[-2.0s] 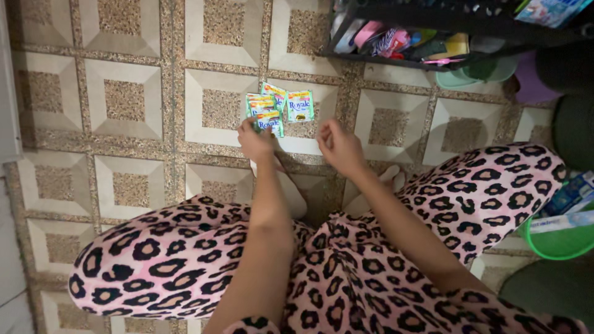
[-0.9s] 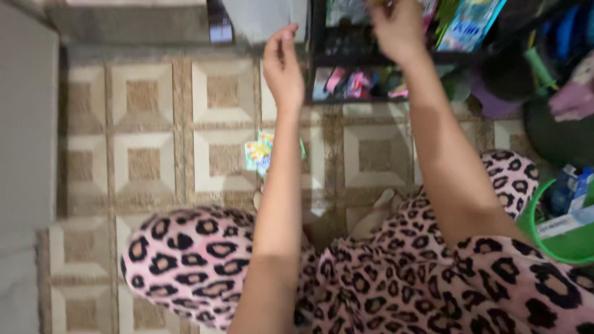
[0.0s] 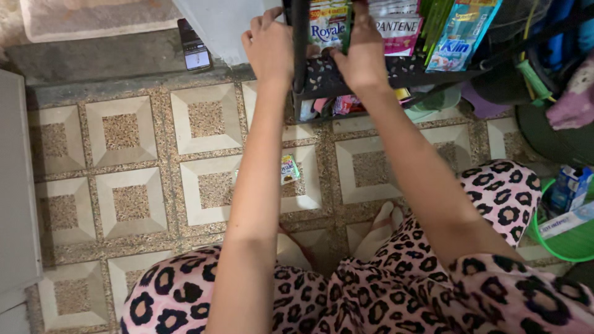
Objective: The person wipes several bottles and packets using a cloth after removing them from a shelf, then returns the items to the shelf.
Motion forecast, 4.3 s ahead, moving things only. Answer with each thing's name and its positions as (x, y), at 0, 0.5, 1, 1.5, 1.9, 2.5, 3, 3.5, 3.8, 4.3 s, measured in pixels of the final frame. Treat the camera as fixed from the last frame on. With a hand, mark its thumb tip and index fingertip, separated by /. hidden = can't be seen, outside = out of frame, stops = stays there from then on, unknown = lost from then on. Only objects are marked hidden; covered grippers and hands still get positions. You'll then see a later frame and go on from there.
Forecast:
green Royale sachet: (328, 30) (329, 32) hidden hidden hidden (333, 61) hidden hidden hidden hidden
green Royale sachet: hidden hidden (265, 189) (263, 185) (295, 199) (356, 47) (334, 51) (334, 50) (323, 74) hidden
left hand: (314, 56)/(299, 35) (314, 50)/(299, 35) (242, 169)/(240, 170) (267, 189)/(257, 186) (293, 192)/(290, 186) (335, 159)/(327, 142) (327, 148)/(318, 137) (317, 145)/(306, 136) (281, 155)/(274, 147) (254, 195)/(227, 194)
right hand: (333, 53)/(355, 2) (341, 52)/(360, 13) (321, 186)/(323, 165) (311, 206)/(310, 186) (308, 196)/(302, 182) (355, 39)/(357, 39) (329, 61)/(343, 27) (331, 58)/(348, 26) (334, 74)/(352, 61) (306, 233)/(306, 215)

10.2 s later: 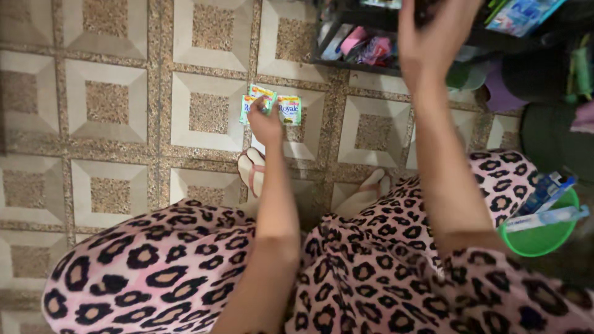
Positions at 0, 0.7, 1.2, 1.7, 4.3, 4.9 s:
green Royale sachet: (251, 108) (253, 116) (324, 109) outside outside outside
green Royale sachet: (264, 96) (263, 112) (288, 105) (328, 11) hidden (318, 87)
left hand: (278, 101)/(262, 97) (262, 117)/(252, 109) (302, 106)/(298, 93) outside unknown
right hand: outside (316, 143)/(324, 117) (349, 90)/(347, 86) outside outside (378, 43)/(390, 18)

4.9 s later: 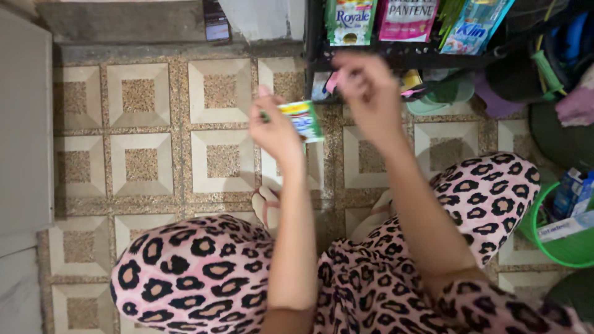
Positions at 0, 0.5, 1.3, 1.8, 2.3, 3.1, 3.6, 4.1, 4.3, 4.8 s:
green Royale sachet: (300, 122) (376, 15) (352, 21) (350, 28) (351, 33) (352, 43) hidden hidden hidden hidden
green Royale sachet: (296, 148) (296, 148) (296, 148) (296, 148) (292, 138) (329, 135) (366, 5) (347, 28) (349, 20) (349, 10)
left hand: (257, 86)/(277, 99) (257, 70)/(268, 68) (268, 103)/(274, 102) (269, 129)/(272, 132) (294, 147)/(272, 145) (323, 144)/(321, 134) (289, 25)/(289, 14) (320, 35)/(312, 18) (319, 13)/(311, 2) (321, 14)/(316, 11)
right hand: (342, 80)/(348, 59) (394, 10)/(393, 12) (360, 32)/(381, 12) (361, 33)/(377, 26) unknown

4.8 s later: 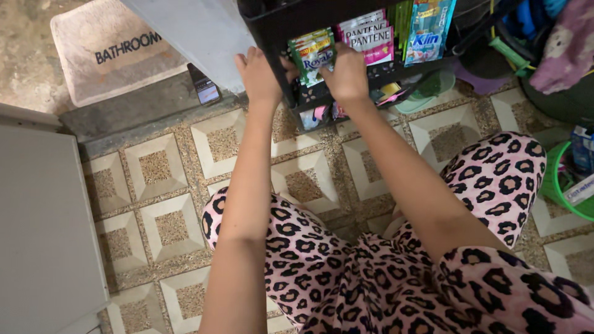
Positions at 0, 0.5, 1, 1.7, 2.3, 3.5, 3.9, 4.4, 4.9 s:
green Royale sachet: (316, 62) (316, 65) (316, 66) (325, 74) (325, 74) (334, 75) (327, 81) (329, 67) (329, 67)
left hand: (293, 75)/(288, 74) (295, 76)/(290, 75) (300, 84)/(285, 76) (290, 85)/(291, 82) (305, 89)/(292, 84) (306, 89)/(287, 80) (299, 79)/(291, 77) (263, 98)/(276, 100) (364, 159)/(363, 168)
right hand: (321, 71)/(334, 49) (319, 79)/(334, 48) (317, 80)/(330, 52) (317, 87)/(332, 51) (320, 87)/(333, 55) (325, 90)/(334, 69) (323, 89)/(339, 57) (379, 122)/(391, 108) (407, 115)/(408, 112)

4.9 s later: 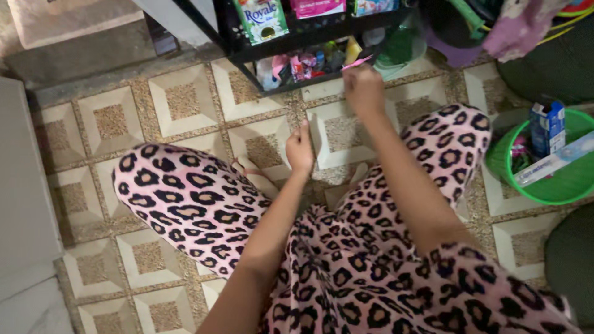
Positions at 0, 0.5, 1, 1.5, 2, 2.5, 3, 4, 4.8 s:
small dark green object: hidden hidden hidden (305, 118) (285, 116) (294, 101) (288, 100) hidden (281, 99)
crumpled pink packet: (302, 66) (302, 66) (302, 66) (302, 66) (302, 66) (357, 91) (360, 81) stops
pink plastic scoop: (279, 66) (279, 66) (279, 66) (279, 66) (279, 66) (279, 66) (279, 66) (287, 68) (272, 106)
small dark and silver tube: hidden hidden hidden hidden (284, 71) (284, 71) (284, 71) (300, 68) (297, 94)
left hand: (303, 123)/(308, 133) (316, 88)/(316, 97) (311, 93)/(313, 96) (312, 121)/(301, 108) (293, 116)/(284, 108) (301, 102)/(294, 94) (294, 103)/(284, 94) (287, 68)/(282, 62) (257, 110)/(253, 106)
right hand: (346, 77)/(347, 73) (343, 56)/(349, 44) (349, 47)/(350, 49) (314, 108)/(315, 101) (299, 70)/(300, 63) (361, 81)/(362, 83) (312, 78)/(307, 62) (309, 71)/(304, 58) (309, 90)/(310, 86)

